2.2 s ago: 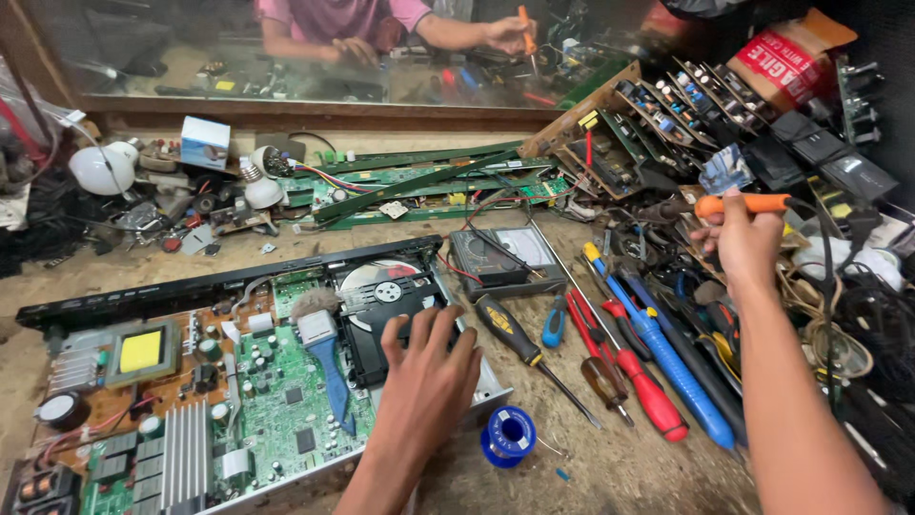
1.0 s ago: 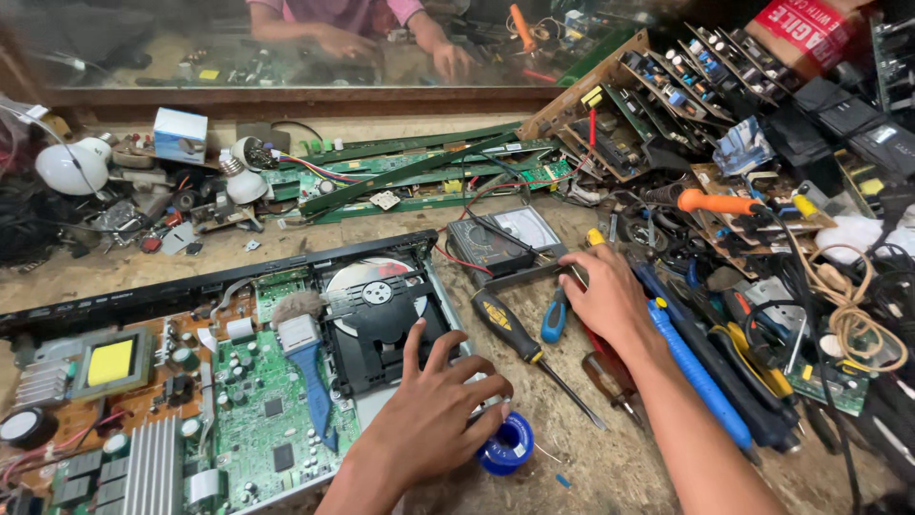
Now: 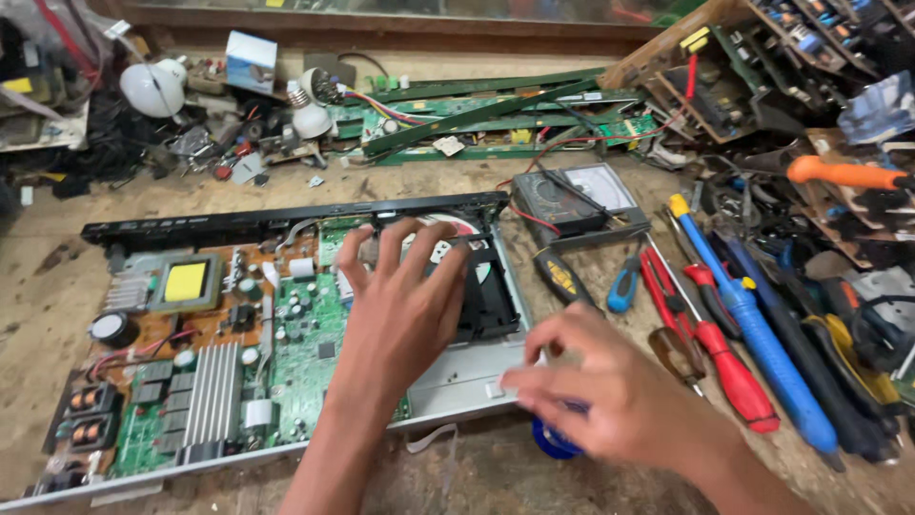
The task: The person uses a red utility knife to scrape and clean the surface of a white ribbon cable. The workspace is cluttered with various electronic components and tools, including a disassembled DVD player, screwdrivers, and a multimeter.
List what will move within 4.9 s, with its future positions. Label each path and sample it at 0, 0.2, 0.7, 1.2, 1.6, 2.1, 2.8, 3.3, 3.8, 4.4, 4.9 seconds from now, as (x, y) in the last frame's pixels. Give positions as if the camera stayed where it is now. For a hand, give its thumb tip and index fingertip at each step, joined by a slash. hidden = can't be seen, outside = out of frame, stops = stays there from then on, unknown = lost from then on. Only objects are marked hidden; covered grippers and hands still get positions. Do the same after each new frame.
white ribbon cable: (433, 439) (433, 439) (559, 319) (543, 351) (560, 353) (541, 348) (530, 343) (532, 323) (514, 364) (495, 358) (489, 354)
red utility knife: (668, 303) (668, 303) (668, 303) (668, 303) (668, 303) (668, 303) (647, 277) (715, 243) (604, 305) (588, 320) (599, 300)
left hand: (455, 272)/(459, 262) (445, 254)/(458, 243) (568, 341)/(553, 325) (559, 357)/(552, 352) (581, 358)/(574, 357) (567, 336)/(564, 335) (555, 327)/(548, 332) (567, 304)/(569, 287) (547, 326)/(551, 320) (523, 322)/(530, 316) (517, 320)/(522, 316)
right hand: (521, 397)/(503, 385) (483, 468)/(450, 461) (553, 344)/(566, 338) (688, 276)/(688, 275) (680, 288)/(653, 284) (673, 303)/(646, 289) (662, 289)/(622, 283) (674, 246)/(680, 227) (588, 325)/(580, 298) (575, 340)/(570, 319) (589, 316)/(590, 297)

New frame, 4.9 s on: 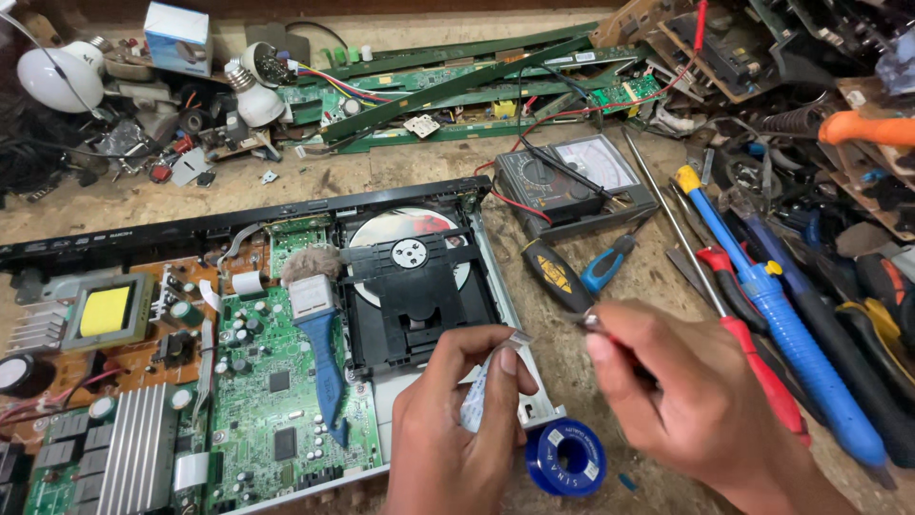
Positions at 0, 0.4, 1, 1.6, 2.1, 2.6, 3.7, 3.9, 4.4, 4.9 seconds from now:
red utility knife: (609, 333) (575, 359) (589, 343) (607, 335) (608, 340) (610, 342) (593, 349) (608, 336) (592, 340) (571, 369)
right hand: (598, 347)/(598, 322) (566, 372)/(552, 352) (574, 353)/(573, 323) (592, 341)/(594, 315) (592, 350)/(593, 319) (591, 346)/(593, 314) (577, 358)/(577, 331) (588, 338)/(592, 310) (575, 346)/(573, 322) (563, 373)/(552, 347)

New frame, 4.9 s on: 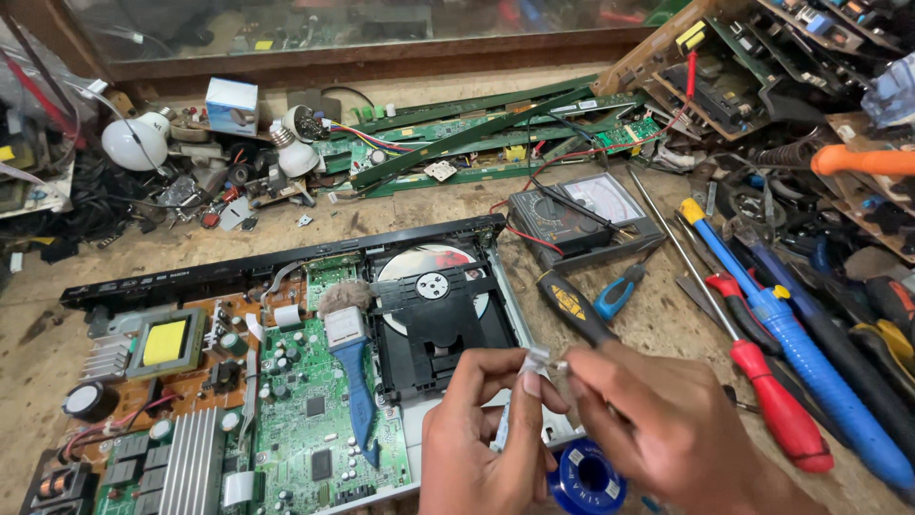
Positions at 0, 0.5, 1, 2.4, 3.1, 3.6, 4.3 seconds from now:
white ribbon cable: (509, 409) (510, 411) (510, 413) (595, 399) (607, 401) (589, 408) (604, 410)
red utility knife: (583, 379) (578, 386) (604, 384) (676, 376) (687, 357) (708, 357) (697, 365)
left hand: (537, 373)/(535, 374) (537, 374)/(540, 377) (541, 377)/(541, 384) (589, 420)/(602, 417) (602, 440)/(599, 445) (578, 429)/(549, 457) (619, 445)/(592, 461)
right hand: (577, 387)/(566, 363) (576, 396)/(565, 364) (595, 395)/(589, 366) (623, 368)/(621, 373) (640, 344)/(636, 344) (657, 350)/(656, 360) (643, 355)/(643, 360)

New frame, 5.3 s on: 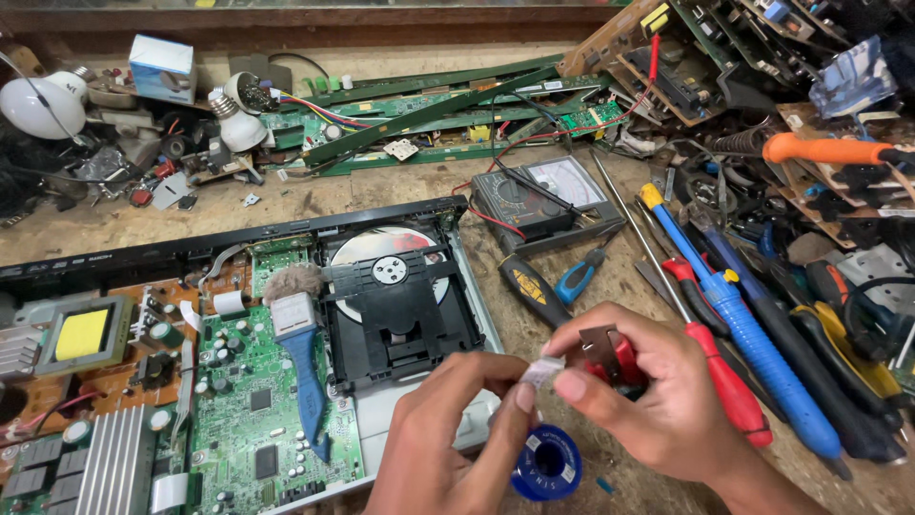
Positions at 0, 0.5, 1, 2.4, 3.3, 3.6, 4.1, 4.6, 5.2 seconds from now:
white ribbon cable: (538, 376) (498, 359) (493, 365) (460, 384) (456, 397) (452, 395) (472, 363) (467, 398) (492, 404)
red utility knife: (615, 360) (582, 394) (571, 399) (600, 337) (613, 339) stops
small blue plastic tab: (603, 485) (603, 485) (603, 485) (603, 485) hidden hidden hidden hidden (525, 375)
left hand: (530, 391)/(530, 388) (497, 365)/(506, 366) (488, 368)/(506, 357) (495, 361)/(494, 344) (494, 355)/(495, 368) (491, 355)/(492, 364) (479, 355)/(497, 340) (501, 366)/(515, 363) (518, 392)/(512, 377)
right hand: (559, 379)/(553, 360) (565, 417)/(522, 340) (531, 422)/(508, 348) (581, 360)/(577, 314) (617, 497)/(581, 454) (610, 489)/(593, 468) (622, 482)/(606, 473) (594, 361)/(585, 354) (564, 367)/(555, 370)

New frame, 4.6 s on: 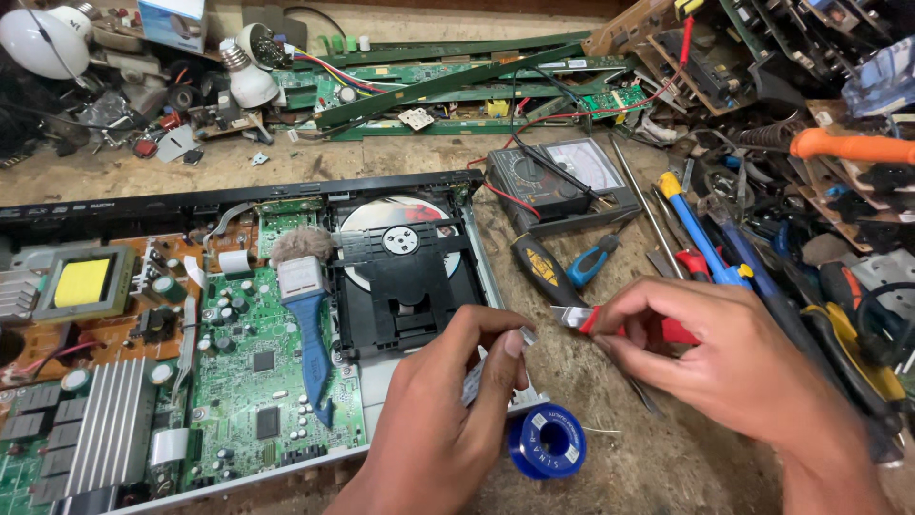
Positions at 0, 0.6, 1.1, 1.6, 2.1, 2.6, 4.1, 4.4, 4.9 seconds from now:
white ribbon cable: (479, 372) (504, 380) (502, 382) (499, 382) (490, 399) stops
left hand: (517, 341)/(530, 341) (532, 369)/(526, 354) (528, 367)/(520, 352) (531, 365)/(521, 347) (527, 359)/(525, 356) (533, 366)/(526, 352) (535, 365)/(530, 358) stops
right hand: (607, 344)/(599, 336) (580, 347)/(570, 349) (561, 355)/(566, 328) (556, 351)/(564, 335) (558, 357)/(562, 336) (554, 360)/(554, 358) (556, 367)/(556, 365) stops

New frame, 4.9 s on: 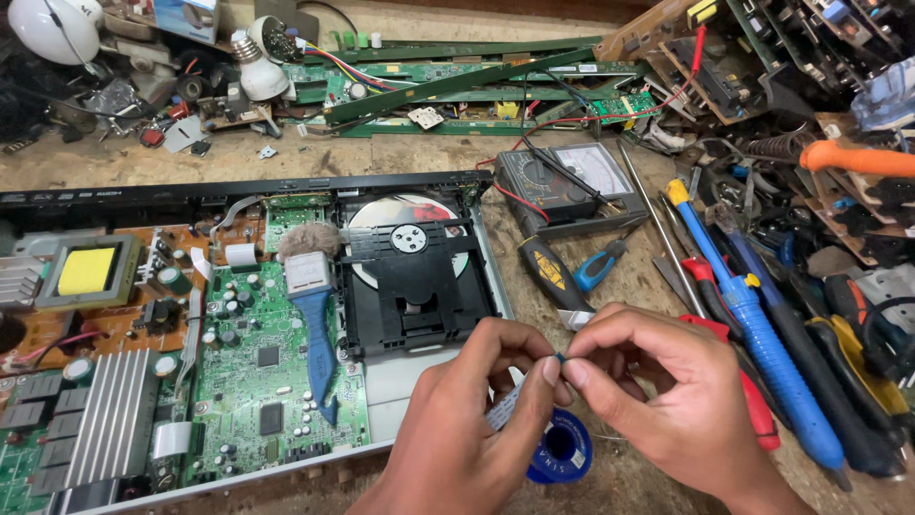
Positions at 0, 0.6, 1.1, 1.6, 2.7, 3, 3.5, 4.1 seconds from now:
white ribbon cable: (506, 405) (504, 405) (506, 406) (509, 411) (508, 417) (557, 369) (574, 358) (575, 358)
small blue plastic tab: (562, 359) (563, 364) (564, 365) (566, 357) (567, 366) (573, 343) (621, 302) (628, 286)
left hand: (555, 368)/(548, 363) (553, 372)/(545, 362) (554, 373)/(546, 363) (553, 371)/(552, 362) (559, 376)/(554, 371) (561, 374)/(559, 355) (572, 390)/(563, 375) (584, 399)/(549, 384)
right hand: (573, 364)/(571, 368) (577, 372)/(573, 367) (573, 370)/(572, 368) (577, 362)/(579, 362) (574, 369)/(585, 370) (584, 348)/(588, 351) (636, 308)/(637, 311) (640, 295)/(641, 295)

